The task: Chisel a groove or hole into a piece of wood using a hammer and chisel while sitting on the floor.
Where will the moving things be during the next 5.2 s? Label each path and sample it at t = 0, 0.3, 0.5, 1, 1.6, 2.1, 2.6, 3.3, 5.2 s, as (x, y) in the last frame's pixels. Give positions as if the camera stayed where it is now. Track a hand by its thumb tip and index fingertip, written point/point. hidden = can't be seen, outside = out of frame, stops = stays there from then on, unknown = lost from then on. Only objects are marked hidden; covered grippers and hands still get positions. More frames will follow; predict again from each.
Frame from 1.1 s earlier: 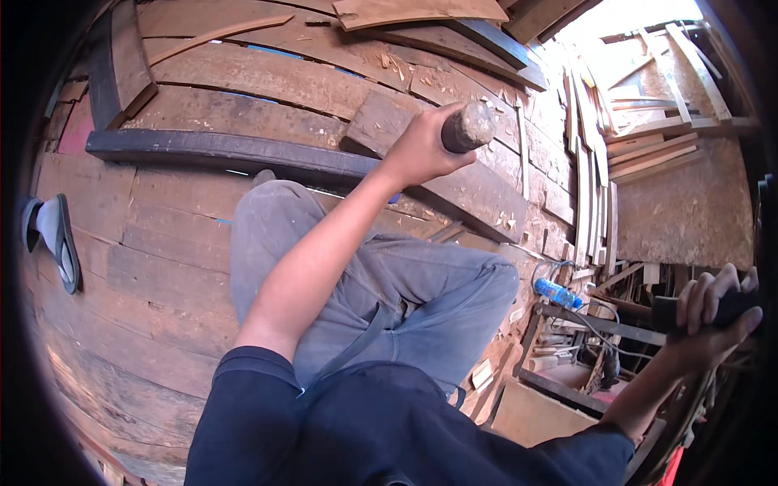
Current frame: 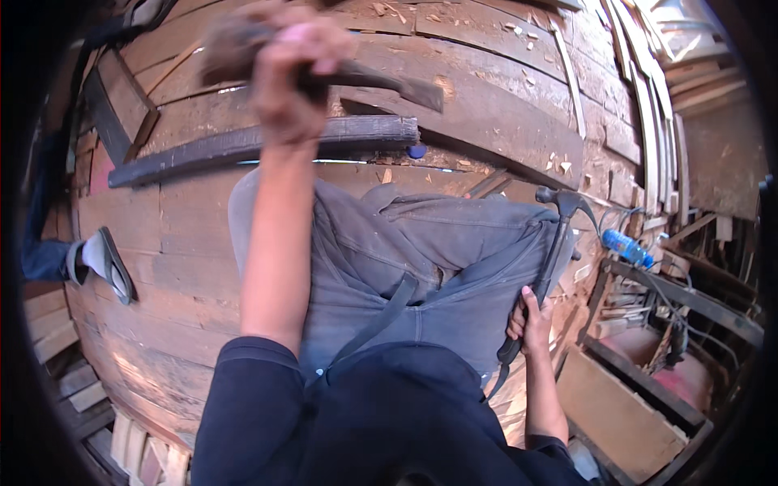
wooden-handled chisel: (322, 73) (324, 74) (348, 78) (368, 84) (376, 86) (397, 73) (409, 51) (386, 45) (397, 40)
black-handled claw hammer: (545, 270) (540, 266) (539, 265) (539, 265) (539, 263) (555, 263) (570, 228) (522, 240) (532, 217)
left hand: (315, 41)/(306, 33) (311, 39)/(299, 25) (371, 58)/(348, 34) (389, 65)/(369, 38) (392, 60)/(375, 38) (427, 53)/(415, 44) (445, 15)/(430, 12) outside outside/(408, 2)
right hand: (527, 285)/(526, 308) (526, 284)/(526, 309) (524, 285)/(524, 308) (525, 285)/(523, 309) (525, 284)/(522, 308) (546, 287)/(531, 286) (560, 258)/(534, 259) (522, 255)/(503, 261) (535, 231)/(516, 235)

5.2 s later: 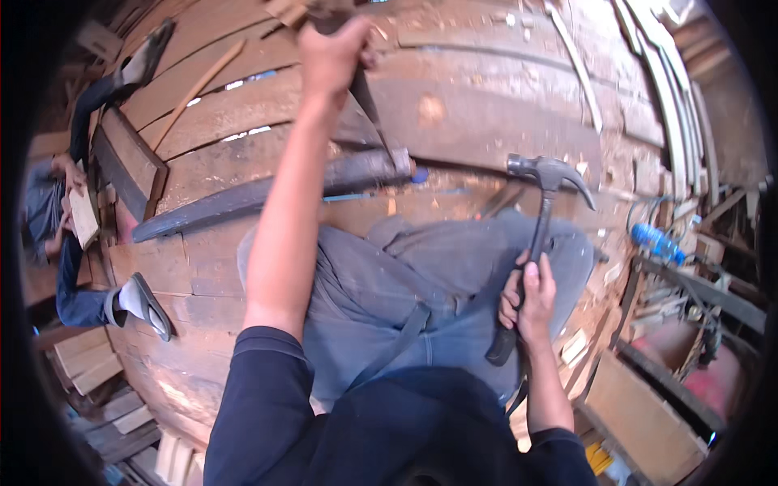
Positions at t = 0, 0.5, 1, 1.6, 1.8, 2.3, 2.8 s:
wooden-handled chisel: (356, 75) (354, 84) (359, 86) (365, 81) (367, 84) (364, 88) (373, 92)
black-handled claw hammer: (537, 243) hidden outside outside hidden hidden outside
left hand: (362, 21)/(355, 29) (370, 32)/(357, 43) (375, 33)/(360, 37) (382, 34)/(372, 37) (398, 29)/(386, 31) (393, 33)/(380, 33) (401, 34)/(387, 45)

